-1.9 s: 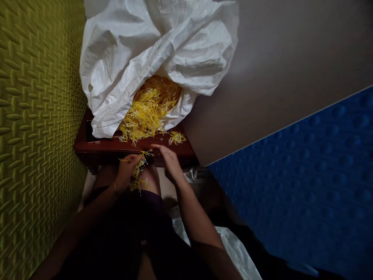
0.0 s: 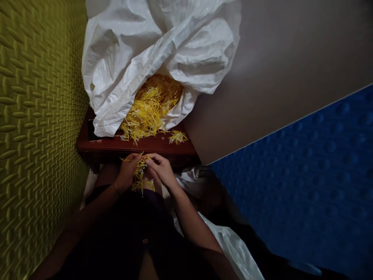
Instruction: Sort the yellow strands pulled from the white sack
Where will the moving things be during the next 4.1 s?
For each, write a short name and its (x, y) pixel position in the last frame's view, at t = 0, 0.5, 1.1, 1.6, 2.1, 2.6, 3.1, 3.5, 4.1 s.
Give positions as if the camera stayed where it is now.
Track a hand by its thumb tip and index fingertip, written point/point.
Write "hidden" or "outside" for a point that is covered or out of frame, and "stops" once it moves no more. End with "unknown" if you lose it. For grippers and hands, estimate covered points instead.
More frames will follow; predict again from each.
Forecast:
right hand: (146, 161)/(143, 158) (151, 157)/(148, 154) (151, 151)/(147, 152) (183, 135)/(180, 133) (149, 156)/(145, 150) (145, 160)/(143, 157) (149, 155)/(147, 156) (165, 150)/(162, 149) (147, 161)/(144, 163)

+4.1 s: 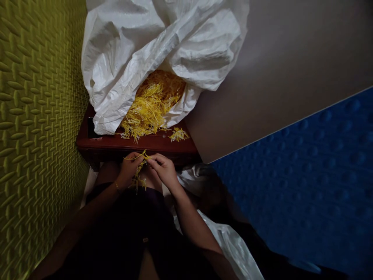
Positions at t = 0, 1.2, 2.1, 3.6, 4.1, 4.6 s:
tangled bunch of yellow strands: (140, 166) (142, 168) (144, 166) (131, 159) (134, 162) (141, 164)
left hand: (145, 158)/(143, 161) (145, 157)/(143, 159) (147, 161)/(146, 164) (126, 142)/(123, 146) (133, 148)/(133, 151) (139, 149)/(138, 153)
right hand: (147, 160)/(144, 162) (147, 157)/(146, 157) (156, 151)/(158, 153) (157, 178)/(154, 177) (180, 134)/(177, 129) (151, 154)/(143, 154)

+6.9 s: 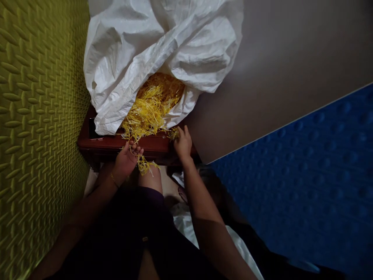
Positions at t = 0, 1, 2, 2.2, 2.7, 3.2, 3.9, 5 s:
tangled bunch of yellow strands: (143, 162) (151, 158) (140, 159) (142, 159) (143, 161) (144, 161) (143, 163) (145, 167)
left hand: (128, 143)/(132, 144) (142, 158)/(144, 154) (144, 160)/(142, 160) (144, 160)/(141, 160) (144, 159)/(143, 162) (142, 160)/(143, 162) (144, 161)/(144, 164) (146, 163)/(146, 166)
right hand: (178, 139)/(177, 127) (156, 155)/(149, 156) (148, 160)/(148, 160) (153, 156)/(152, 159) (157, 156)/(159, 148) (155, 155)/(154, 151) (147, 163)/(147, 162) (149, 159)/(144, 156)

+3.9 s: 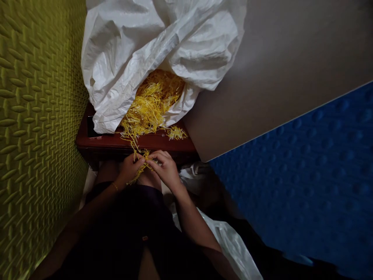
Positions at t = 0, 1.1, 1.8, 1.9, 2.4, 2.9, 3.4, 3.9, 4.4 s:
tangled bunch of yellow strands: (142, 162) (144, 166) (146, 164) (145, 165) (146, 163) (142, 166) (144, 164) (142, 170) (139, 159)
right hand: (147, 161)/(147, 160) (148, 158)/(144, 154) (152, 154)/(150, 157) (152, 154)/(151, 157) (152, 156)/(152, 157) (166, 150)/(165, 149) (149, 161)/(148, 158) (183, 136)/(180, 138) (177, 133)/(179, 124)

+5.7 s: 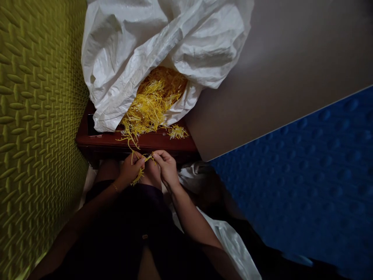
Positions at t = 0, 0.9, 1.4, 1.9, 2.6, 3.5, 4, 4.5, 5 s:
tangled bunch of yellow strands: (140, 164) (137, 165) (142, 165) (145, 164) (144, 165) (145, 164) (128, 166) (137, 161) (143, 160)
left hand: (145, 158)/(142, 162) (144, 157)/(141, 161) (148, 162)/(149, 164) (145, 161)/(146, 167) (142, 159)/(145, 163) (146, 164)/(148, 169) (133, 156)/(136, 160) (138, 160)/(138, 154) (141, 158)/(139, 157)
right hand: (154, 154)/(154, 156) (146, 162)/(142, 157) (149, 159)/(146, 157) (156, 156)/(152, 158) (158, 160)/(150, 155) (155, 156)/(155, 163) (184, 140)/(181, 141) (178, 131)/(180, 122) (154, 159)/(148, 153)

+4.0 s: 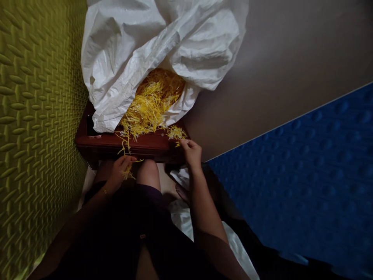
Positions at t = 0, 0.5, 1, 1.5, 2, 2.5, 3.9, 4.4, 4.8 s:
tangled bunch of yellow strands: (128, 166) (137, 161) (142, 160) (146, 163) (142, 161) (143, 164) stops
left hand: (132, 157)/(135, 160) (138, 160)/(138, 155) (140, 158)/(138, 157) (147, 166)/(146, 166) (142, 161)/(141, 162) (144, 163)/(142, 166) (141, 162)/(141, 166) (142, 163)/(141, 166) (149, 166)/(145, 168)
right hand: (182, 141)/(180, 142) (177, 132)/(179, 123) (153, 159)/(147, 153) (161, 149)/(156, 150) (153, 160)/(148, 158) (145, 160)/(144, 160) (145, 166)/(143, 165) (145, 163)/(143, 168) (151, 159)/(149, 164)

